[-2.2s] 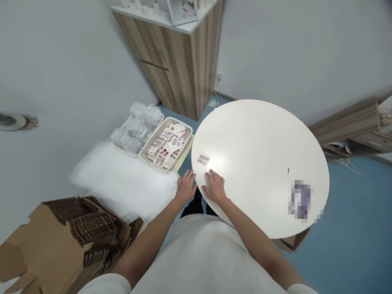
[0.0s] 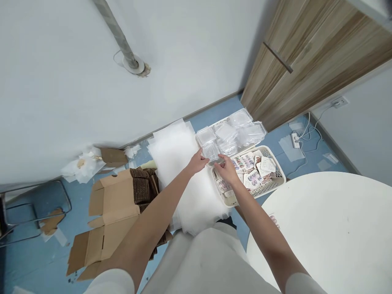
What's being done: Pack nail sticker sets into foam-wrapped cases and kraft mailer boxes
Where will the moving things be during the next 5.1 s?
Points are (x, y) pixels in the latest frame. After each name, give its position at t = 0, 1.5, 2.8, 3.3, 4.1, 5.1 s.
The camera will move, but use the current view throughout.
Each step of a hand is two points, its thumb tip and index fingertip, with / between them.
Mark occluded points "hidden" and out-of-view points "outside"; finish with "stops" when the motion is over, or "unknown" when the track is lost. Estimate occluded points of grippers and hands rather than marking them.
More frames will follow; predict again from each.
clear hinged plastic case: (211, 153) outside outside outside outside outside
left hand: (209, 160)/(202, 149) outside/(260, 279) outside outside outside outside
right hand: (216, 163)/(218, 155) outside outside outside outside outside

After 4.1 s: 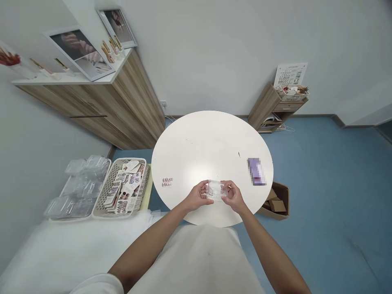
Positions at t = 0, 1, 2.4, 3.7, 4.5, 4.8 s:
white card of pink nail stickers: (167, 182) (167, 182) (167, 182) (167, 182) (170, 184) (177, 187)
clear hinged plastic case: (215, 190) (220, 191) (216, 184) stops
left hand: (214, 203)/(212, 182) (211, 199)/(211, 195) (212, 197)/(209, 192) (164, 188)/(162, 178) (168, 188)/(166, 178) (174, 194)/(172, 180)
right hand: (222, 197)/(225, 190) (230, 175)/(221, 181) (222, 199)/(222, 191) (174, 193)/(176, 182) (172, 192)/(175, 176) (180, 195)/(182, 179)

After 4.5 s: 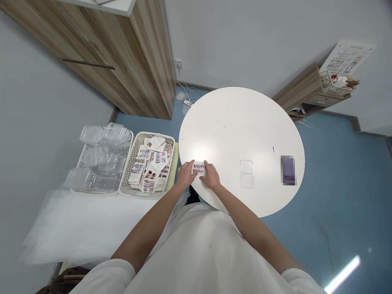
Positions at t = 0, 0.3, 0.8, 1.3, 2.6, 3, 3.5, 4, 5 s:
white card of pink nail stickers: (198, 168) (207, 172) (244, 191) (246, 180) (251, 192) (247, 198) (250, 207) (249, 204) (275, 199)
clear hinged plastic case: (247, 175) (247, 175) (247, 175) (247, 175) (253, 186) (249, 192) (253, 201) (249, 204) (276, 199)
left hand: (196, 172)/(195, 161) (203, 179)/(202, 164) (240, 198)/(239, 182) (241, 187)/(240, 173) (249, 188)/(243, 182) (243, 195)/(240, 187) (243, 202)/(243, 195) (241, 200)/(242, 194) (272, 204)/(261, 192)
right hand: (201, 177)/(204, 161) (210, 181)/(212, 165) (249, 198)/(249, 184) (249, 187)/(248, 175) (257, 196)/(255, 183) (259, 198)/(257, 186) (262, 199)/(258, 187) (268, 203)/(256, 192) (286, 203)/(278, 192)

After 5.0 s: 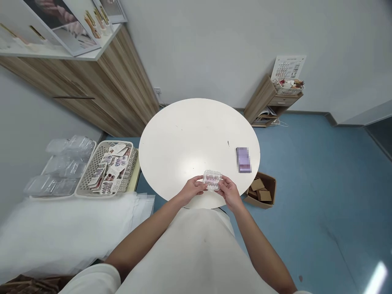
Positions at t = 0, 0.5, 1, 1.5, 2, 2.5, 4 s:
white card of pink nail stickers: (212, 181) (217, 181) (210, 175) (168, 170) (152, 166) (149, 161) (148, 160)
clear hinged plastic case: (212, 180) (217, 180) (209, 175) (168, 169) (152, 165) (148, 160) (148, 160)
left hand: (207, 185)/(206, 178) (215, 188)/(212, 183) (203, 183)/(199, 174) (164, 178)/(162, 170) (151, 173)/(148, 167) (148, 169)/(144, 162) (124, 239)/(121, 232)
right hand: (220, 182)/(219, 176) (224, 185)/(223, 177) (216, 179)/(218, 175) (169, 175)/(176, 166) (151, 173)/(161, 163) (148, 169)/(156, 160) (143, 210)/(144, 206)

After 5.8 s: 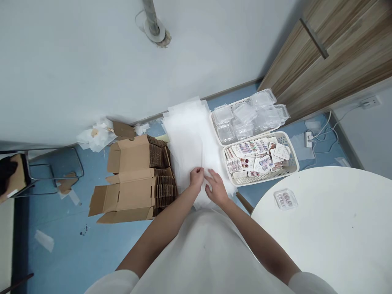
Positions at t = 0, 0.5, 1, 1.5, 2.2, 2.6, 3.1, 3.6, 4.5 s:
white card of pink nail stickers: (285, 199) (285, 199) (285, 199) (285, 199) (285, 199) (285, 199) (285, 199) (285, 199) (285, 210)
clear hinged plastic case: (285, 199) (285, 199) (285, 199) (285, 199) (285, 199) (285, 199) (285, 199) (285, 199) (286, 210)
white foam wrap sheet: (196, 157) (202, 168) (215, 189) (242, 241) (293, 277) (299, 275) stops
left hand: (203, 169)/(205, 170) (202, 174)/(203, 173) (203, 200)/(201, 189) (228, 233)/(226, 209) (263, 281)/(273, 268) (264, 276)/(276, 267) (271, 274)/(283, 266) (271, 271)/(284, 264) (279, 214)/(283, 204)
right hand: (208, 187)/(204, 176) (214, 179)/(209, 167) (226, 208)/(223, 192) (259, 283)/(273, 273) outside outside/(302, 292) outside/(302, 286) outside/(306, 289) (281, 225)/(288, 217)

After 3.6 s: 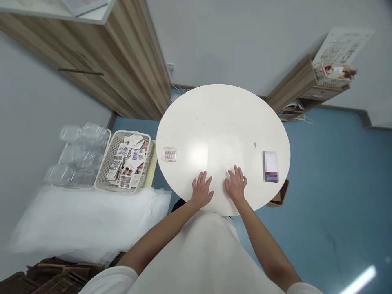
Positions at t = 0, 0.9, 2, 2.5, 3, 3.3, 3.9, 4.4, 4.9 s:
white card of pink nail stickers: (170, 154) (176, 160) (225, 188) (227, 186) (228, 191) (227, 192) hidden hidden hidden
clear hinged plastic case: (170, 154) (176, 159) (225, 187) (227, 186) (228, 191) (227, 192) (227, 194) hidden hidden
white foam wrap sheet: (223, 169) (223, 169) (223, 169) (224, 174) (224, 179) (224, 177) (223, 179) (225, 173) (224, 172)
left hand: (211, 191)/(211, 178) (173, 166)/(171, 159) (219, 202)/(222, 190) (223, 203)/(228, 188) (222, 202)/(228, 190) (220, 199)/(226, 194) (221, 201)/(227, 198) (221, 187)/(223, 184) (223, 196)/(229, 179)
right hand: (228, 180)/(227, 172) (175, 171)/(180, 160) (235, 204)/(231, 190) (236, 199)/(240, 189) (231, 196)/(234, 192) (231, 195)/(232, 193) (231, 206)/(230, 193) (236, 188)/(233, 183) (232, 180)/(228, 176)

